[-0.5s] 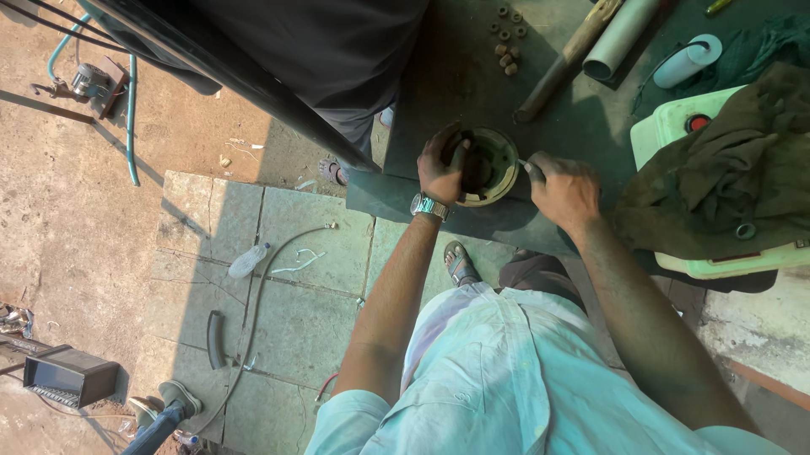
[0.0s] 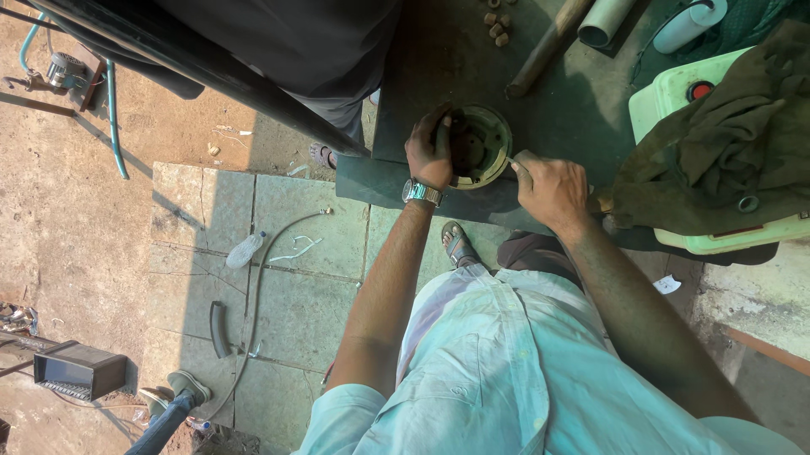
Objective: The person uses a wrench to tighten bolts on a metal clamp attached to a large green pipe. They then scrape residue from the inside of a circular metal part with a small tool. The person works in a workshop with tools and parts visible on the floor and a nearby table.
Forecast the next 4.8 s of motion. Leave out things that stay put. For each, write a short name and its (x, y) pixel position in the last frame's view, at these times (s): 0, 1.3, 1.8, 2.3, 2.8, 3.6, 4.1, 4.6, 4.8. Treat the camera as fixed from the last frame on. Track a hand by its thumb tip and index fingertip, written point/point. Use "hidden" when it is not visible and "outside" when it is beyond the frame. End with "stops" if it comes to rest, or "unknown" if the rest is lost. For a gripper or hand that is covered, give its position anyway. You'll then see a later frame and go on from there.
small metal scraping tool: (513, 162) (511, 166) (512, 157) (484, 193) (502, 160) (499, 178) (504, 160) (487, 181) (511, 160)
left hand: (448, 112)/(448, 96) (450, 110)/(449, 94) (449, 111)/(448, 95) (448, 112)/(447, 95) (449, 109)/(448, 93) (449, 108)/(448, 92) (491, 155)/(457, 84) (451, 207)/(502, 111) (454, 200)/(497, 103)
right hand: (514, 162)/(519, 163) (517, 164)/(518, 164) (514, 164)/(518, 165) (493, 194)/(495, 196) (505, 164)/(506, 159) (504, 173)/(505, 169) (504, 167)/(509, 166) (495, 177)/(498, 176) (508, 172)/(511, 170)

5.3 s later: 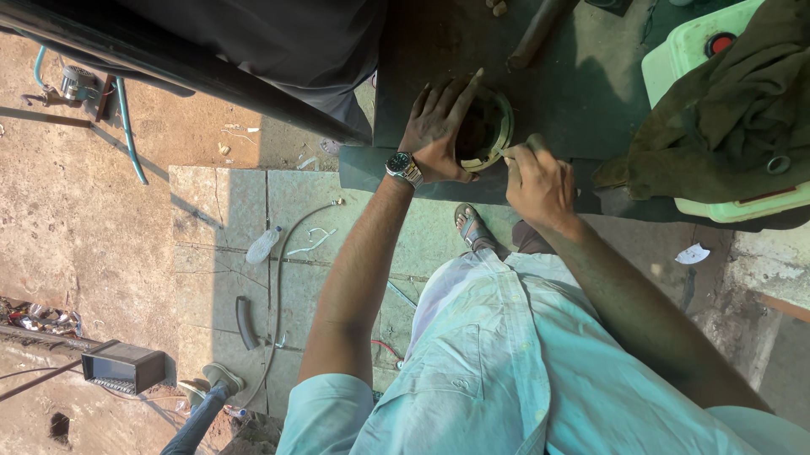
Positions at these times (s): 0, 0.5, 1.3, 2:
small metal scraping tool: (504, 153) (508, 144) (512, 118) (511, 116)
left hand: (473, 180)/(475, 73) (486, 176)/(456, 74) stops
right hand: (509, 156)/(510, 150) (517, 146)/(517, 141) (521, 123)/(510, 114) (519, 123)/(513, 115)

